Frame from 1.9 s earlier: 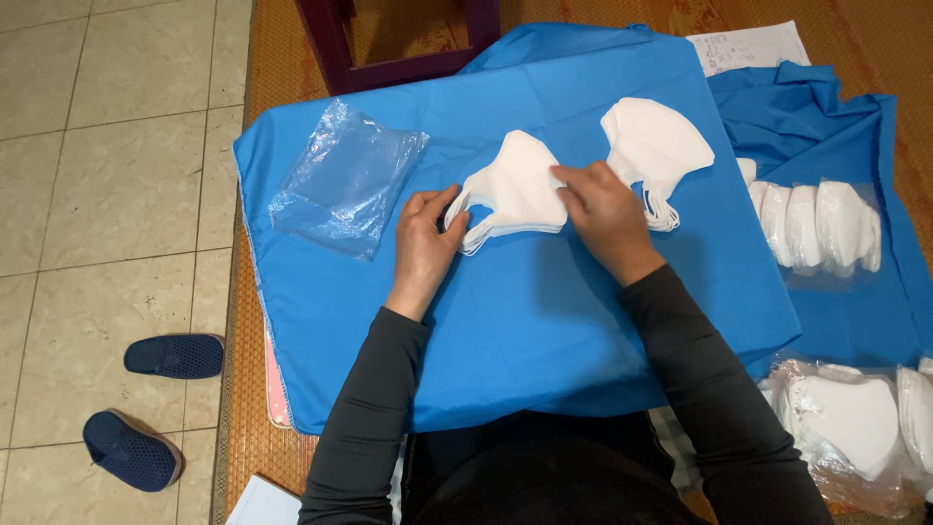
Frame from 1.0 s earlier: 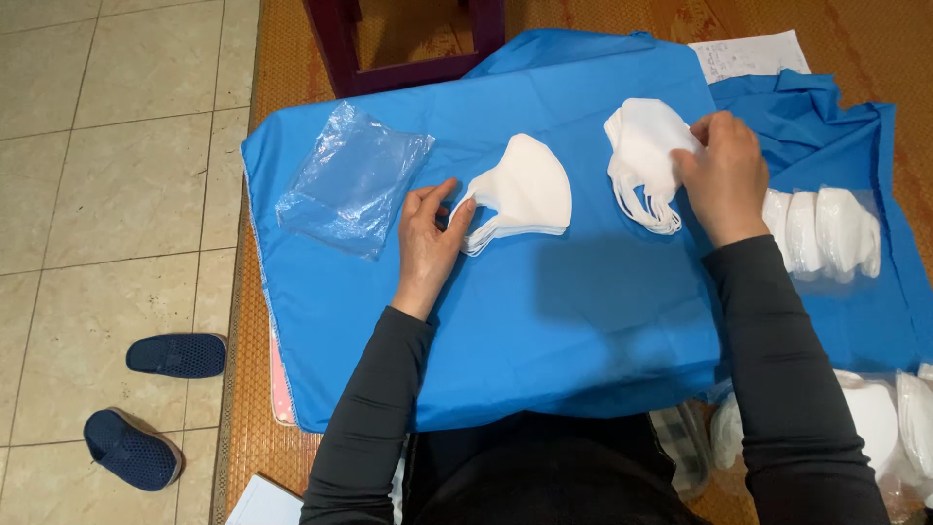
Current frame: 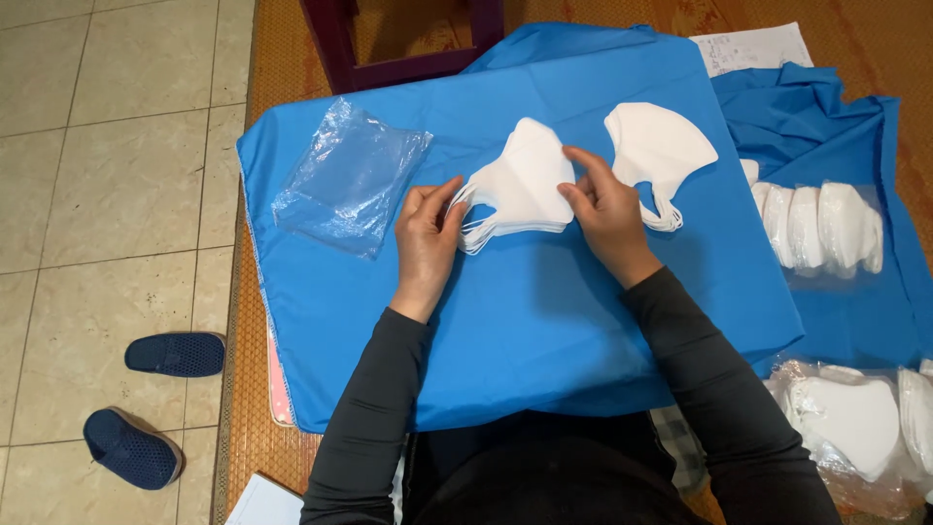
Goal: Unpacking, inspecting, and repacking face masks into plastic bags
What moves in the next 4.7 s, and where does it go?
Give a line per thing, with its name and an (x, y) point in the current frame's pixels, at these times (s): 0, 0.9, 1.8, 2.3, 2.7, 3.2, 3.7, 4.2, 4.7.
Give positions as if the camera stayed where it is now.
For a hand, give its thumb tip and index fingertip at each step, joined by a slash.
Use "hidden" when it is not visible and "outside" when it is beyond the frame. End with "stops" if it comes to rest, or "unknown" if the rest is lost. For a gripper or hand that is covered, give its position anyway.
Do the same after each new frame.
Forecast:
white face mask: (659, 150) (659, 150) (653, 144) (649, 149) (557, 173) (523, 177) stops
left hand: (463, 207)/(458, 177) (469, 213)/(460, 179) (471, 204)/(451, 176) (472, 204)/(454, 173) (496, 227)/(468, 158) (462, 206)/(458, 178) (463, 218)/(465, 187) (474, 211)/(459, 180) (467, 200)/(458, 180)
right hand: (566, 185)/(570, 150) (566, 194)/(558, 175) (661, 163)/(695, 107) (685, 144)/(693, 125) (605, 167)/(600, 140) (565, 177)/(567, 144) (562, 183)/(551, 171) (619, 153)/(617, 130) (669, 163)/(694, 110)

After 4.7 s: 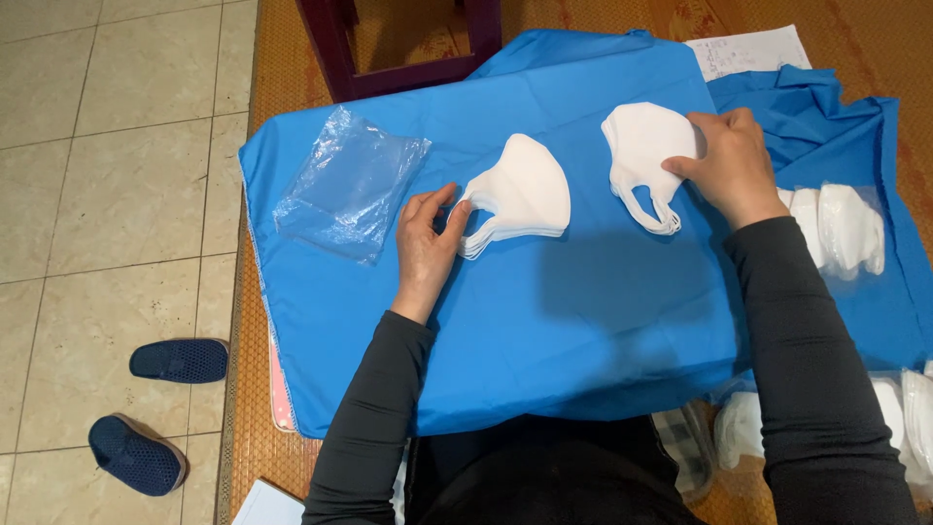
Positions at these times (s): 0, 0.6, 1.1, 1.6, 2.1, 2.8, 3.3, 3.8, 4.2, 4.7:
white face mask: (652, 150) (640, 157) (528, 172) (519, 184) (519, 187) (522, 185) (522, 185) (522, 185) hidden hidden
white face mask: hidden hidden (657, 154) (657, 154) (657, 154) (650, 153) (647, 150) (638, 151) (530, 172) (520, 181)
left hand: (466, 206)/(456, 185) (470, 209)/(461, 182) (467, 208)/(448, 168) (458, 212)/(457, 183) (460, 222)/(464, 191) (466, 201)/(442, 176) (468, 204)/(445, 178) (474, 210)/(458, 174) (474, 208)/(457, 171) (457, 208)/(456, 181)
right hand: (666, 166)/(691, 114) (684, 139)/(680, 131) (576, 180)/(577, 135) (562, 188)/(557, 159) (563, 192)/(551, 182) (659, 167)/(697, 114) (658, 170)/(688, 117) (676, 142)/(672, 127) (575, 181)/(575, 141) (564, 185)/(560, 155)

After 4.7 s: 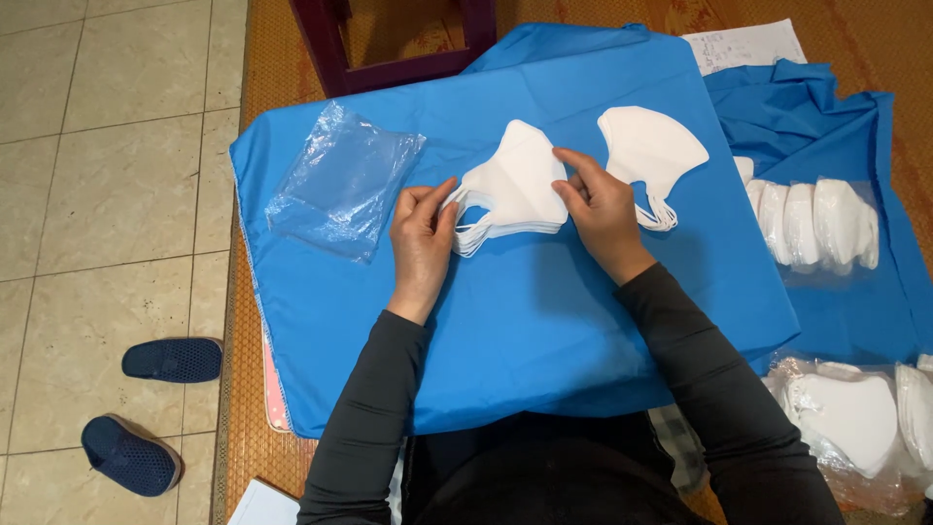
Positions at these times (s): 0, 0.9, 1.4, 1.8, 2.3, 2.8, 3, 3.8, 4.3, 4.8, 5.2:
white face mask: (652, 150) (652, 150) (644, 148) (643, 153) (536, 168) (519, 175) (516, 179) (519, 179) (519, 179) (519, 179) hidden
white face mask: hidden hidden hidden hidden (650, 146) (650, 146) (650, 146) (650, 146) (643, 147) (613, 148) (528, 158)
left hand: (452, 206)/(451, 178) (469, 212)/(449, 180) (461, 199)/(444, 179) (460, 200)/(446, 176) (494, 234)/(467, 168) (457, 206)/(452, 175) (463, 213)/(454, 177) (465, 205)/(447, 177) (460, 202)/(442, 174) (468, 207)/(460, 173) (463, 205)/(433, 158)
right hand: (560, 181)/(556, 152) (619, 157)/(615, 130) (661, 159)/(687, 118) (685, 138)/(686, 135) (591, 173)/(579, 151) (567, 181)/(563, 146) (564, 184)/(552, 160) (656, 158)/(675, 103) (657, 165)/(687, 124) (648, 143)/(659, 128) (576, 173)/(580, 116)

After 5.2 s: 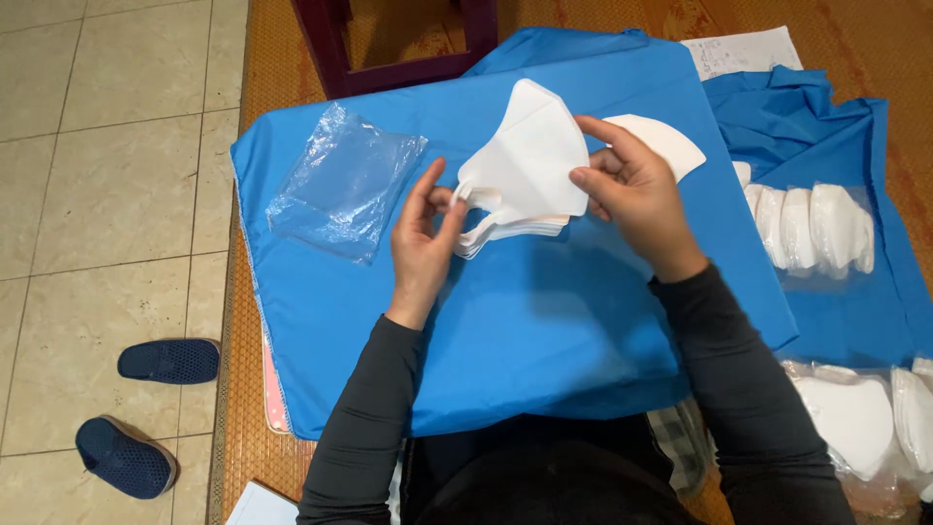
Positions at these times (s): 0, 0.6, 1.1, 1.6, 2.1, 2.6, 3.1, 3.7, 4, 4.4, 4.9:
white face mask: (531, 160) (516, 182) (517, 182) (520, 182) (520, 182) (520, 182) hidden hidden hidden hidden hidden
white face mask: (659, 146) (659, 146) (659, 146) (659, 146) (643, 150) (624, 151) (528, 171) (518, 179) stops
left hand: (464, 207)/(434, 160) (469, 217)/(459, 177) (459, 221)/(460, 188) (464, 203)/(447, 179) (463, 202)/(444, 175) (472, 212)/(464, 174) (452, 203)/(441, 168) (468, 214)/(456, 176) (455, 219)/(462, 184) (467, 207)/(450, 178) (461, 200)/(443, 176)
right hand: (576, 176)/(581, 120) (555, 188)/(548, 162) (564, 188)/(550, 174) (658, 165)/(686, 109) (659, 172)/(676, 121) (660, 148)/(661, 137) (578, 177)/(584, 135) (560, 187)/(553, 159) (562, 191)/(547, 177) (636, 162)/(637, 128) (672, 164)/(691, 112)

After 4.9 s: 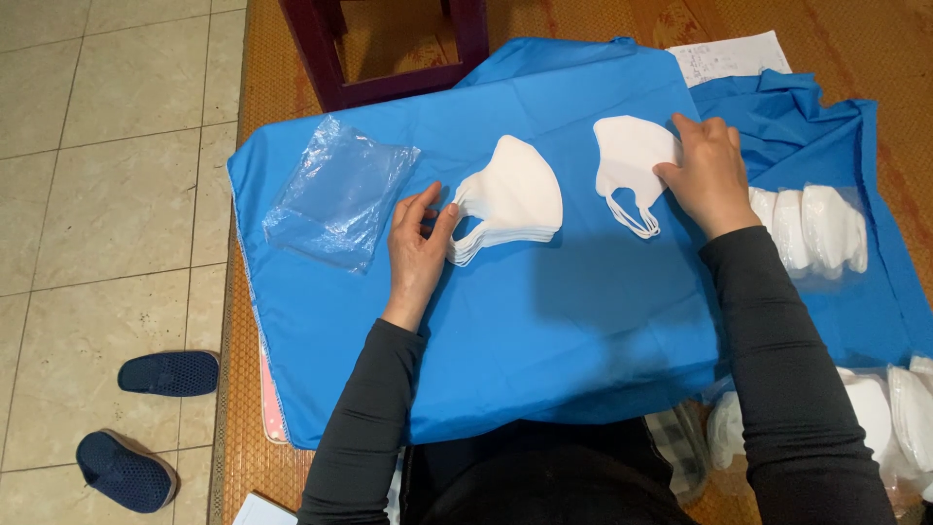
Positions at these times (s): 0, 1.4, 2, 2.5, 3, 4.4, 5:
stack of white face masks: (510, 198) (510, 198) (510, 198) (510, 198) (510, 198) (510, 198) (530, 201)
white face mask: (634, 157) (513, 182) (509, 189) (511, 188) (511, 188) hidden hidden
white face mask: hidden (638, 161) (638, 161) (638, 161) (630, 157) (508, 186) hidden
left hand: (455, 208)/(437, 185) (450, 214)/(445, 185) (446, 228)/(456, 192) (457, 211)/(440, 178) (462, 216)/(450, 182) (458, 215)/(444, 182) (525, 192)/(480, 182)
right hand: (662, 168)/(680, 117) (561, 191)/(560, 159) (552, 197)/(542, 182) (661, 158)/(677, 107) (665, 154)/(667, 141) (550, 189)/(563, 145) (537, 202)/(555, 151)

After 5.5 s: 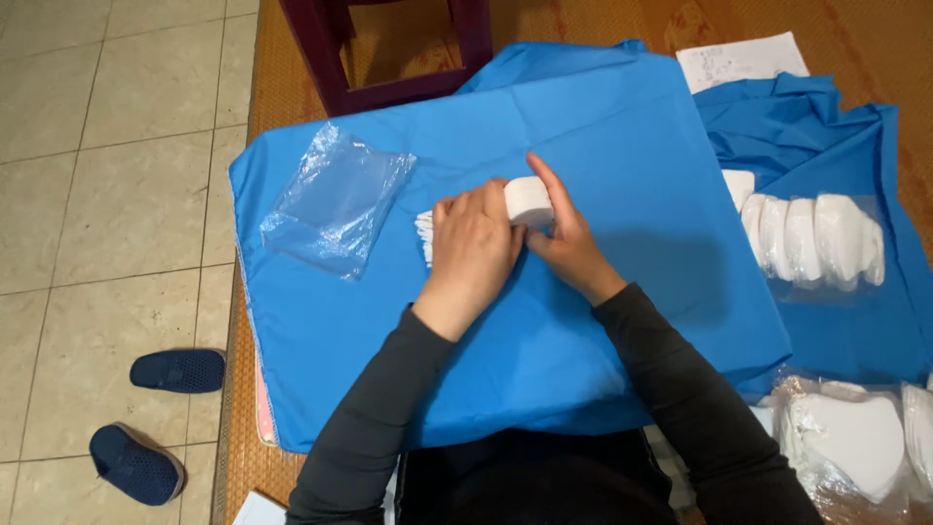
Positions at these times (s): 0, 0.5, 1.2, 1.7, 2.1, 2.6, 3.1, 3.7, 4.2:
clear plastic bag: (337, 200) (337, 200) (337, 200) (413, 178) (460, 173) (455, 170) (470, 174) (469, 178) (455, 175)
stack of white face masks: (510, 209) (504, 218) (480, 266) (481, 279) (479, 268) (478, 263) (484, 257) (475, 248) (469, 235)
left hand: (520, 235)/(506, 192) (484, 257)/(468, 204) (289, 240)/(296, 184) (407, 229)/(406, 209) (443, 214)/(442, 200) (443, 209)/(430, 180) (445, 235)/(401, 187) (460, 232)/(448, 222) (446, 219)/(445, 221)
right hand: (526, 235)/(532, 155) (529, 226)/(533, 164) (504, 262)/(493, 204) (510, 267)/(491, 205) (505, 263)/(484, 210) (506, 253)/(488, 230) (513, 247)/(502, 215) (501, 305)/(474, 221) (507, 220)/(478, 200)

